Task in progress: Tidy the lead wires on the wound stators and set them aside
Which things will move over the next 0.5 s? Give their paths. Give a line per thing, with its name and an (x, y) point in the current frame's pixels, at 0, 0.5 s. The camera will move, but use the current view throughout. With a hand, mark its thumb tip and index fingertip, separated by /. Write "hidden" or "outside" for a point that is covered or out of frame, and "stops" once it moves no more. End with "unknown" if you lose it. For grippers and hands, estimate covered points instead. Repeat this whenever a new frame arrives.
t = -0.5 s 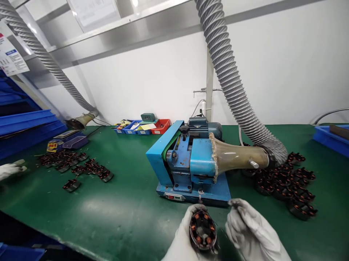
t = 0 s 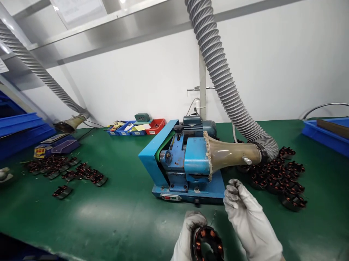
black stator with copper windings: (199, 206) (199, 189)
right hand: (233, 190)/(228, 188) (192, 192)/(194, 182)

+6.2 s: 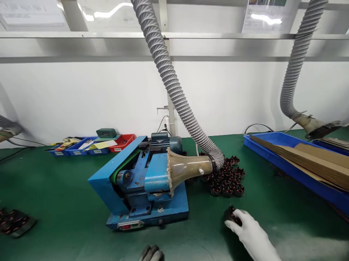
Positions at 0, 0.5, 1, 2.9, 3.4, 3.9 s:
black stator with copper windings: (233, 217) (172, 260) (168, 237) hidden (161, 210) (155, 246)
right hand: (228, 216)/(227, 218) (174, 240)/(171, 244) (167, 230)/(170, 213) (187, 199)/(186, 197) (152, 209)/(155, 202) (159, 245)/(159, 220)

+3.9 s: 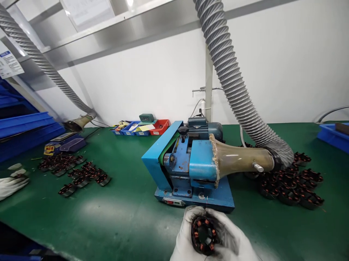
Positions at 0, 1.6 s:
black stator with copper windings: (205, 233) outside
left hand: (220, 240)/(203, 212) outside/(222, 237)
right hand: (213, 237)/(207, 209) (225, 230)/(219, 217)

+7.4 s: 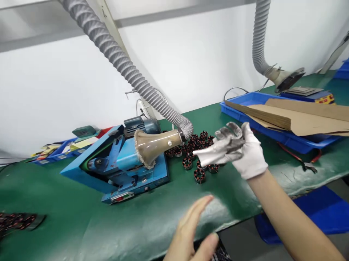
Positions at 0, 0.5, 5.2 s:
left hand: (210, 236)/(207, 206) (168, 244)/(178, 227) unknown
right hand: (246, 123)/(224, 123) (212, 168)/(202, 167) unknown

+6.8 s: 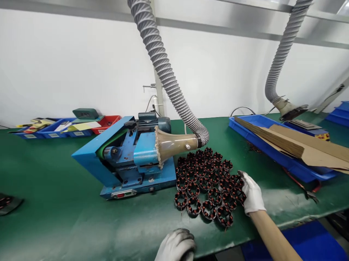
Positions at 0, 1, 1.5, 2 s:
black stator with copper windings: (187, 255) (158, 228) (167, 223) (162, 211)
left hand: (192, 251)/(195, 244) (157, 243)/(159, 214) (173, 230)/(162, 208) (168, 218)/(158, 194)
right hand: (245, 171)/(242, 169) (203, 209)/(205, 192) (174, 202)/(170, 202) (177, 175)/(174, 177)

